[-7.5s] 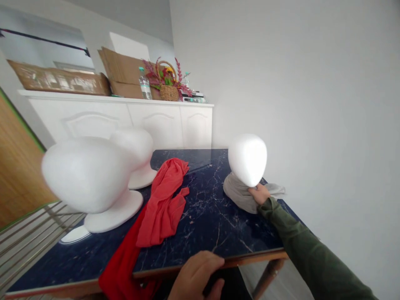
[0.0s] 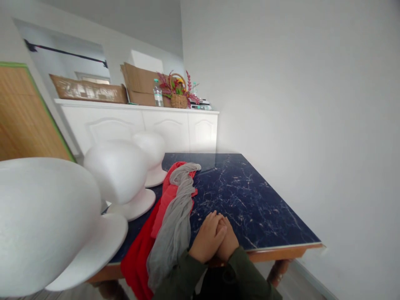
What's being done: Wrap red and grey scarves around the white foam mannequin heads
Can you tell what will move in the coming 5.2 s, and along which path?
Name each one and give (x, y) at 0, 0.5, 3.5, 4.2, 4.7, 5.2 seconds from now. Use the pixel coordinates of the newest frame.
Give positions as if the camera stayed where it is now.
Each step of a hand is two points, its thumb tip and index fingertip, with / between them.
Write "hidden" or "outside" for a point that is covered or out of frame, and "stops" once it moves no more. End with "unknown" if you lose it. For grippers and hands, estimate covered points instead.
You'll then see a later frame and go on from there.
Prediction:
white foam mannequin head: (50, 223) (50, 223) (224, 172) (231, 171) (229, 178) (229, 178)
grey scarf: (175, 221) (175, 221) (175, 221) (183, 218) (177, 232) (214, 247)
left hand: (221, 230)/(222, 218) (222, 231)/(222, 218) (220, 213)/(209, 185) (194, 207)/(187, 192) (179, 193)/(183, 194) (195, 256)/(202, 222)
right hand: (208, 234)/(207, 218) (208, 235)/(206, 219) (219, 199)/(228, 185) (226, 196)/(234, 185) (225, 212)/(218, 212) (215, 248)/(213, 257)

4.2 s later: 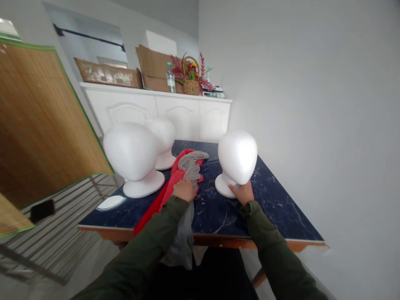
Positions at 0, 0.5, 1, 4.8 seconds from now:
white foam mannequin head: (237, 161) (230, 169) stops
grey scarf: (188, 200) (182, 210) (212, 227) (246, 204)
left hand: (199, 192)/(193, 178) (186, 178)/(189, 178) (195, 233)/(204, 205) (238, 206)/(237, 193)
right hand: (230, 186)/(240, 176) (227, 200)/(221, 199) (214, 228)/(211, 236) (231, 204)/(233, 198)

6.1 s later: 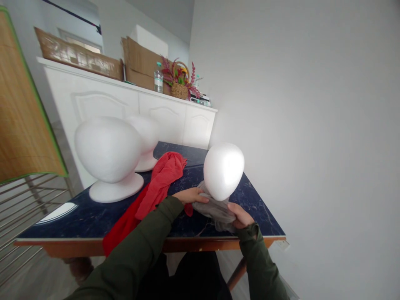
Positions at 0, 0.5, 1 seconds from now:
grey scarf: (216, 210) (216, 209) (206, 207)
left hand: (210, 203)/(210, 201) (204, 201)/(208, 198) (194, 196)/(200, 194)
right hand: (226, 205)/(219, 208) (235, 204)/(230, 201) (232, 207)/(227, 204)

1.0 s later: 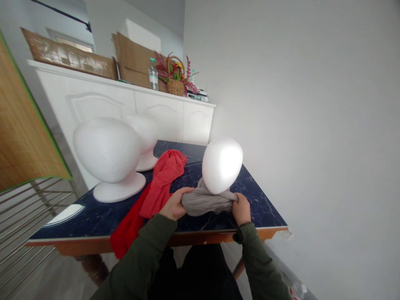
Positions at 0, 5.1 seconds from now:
white foam mannequin head: (110, 156) (118, 143)
grey scarf: (208, 202) (249, 183)
right hand: (234, 201)/(229, 198) (142, 190)/(156, 162)

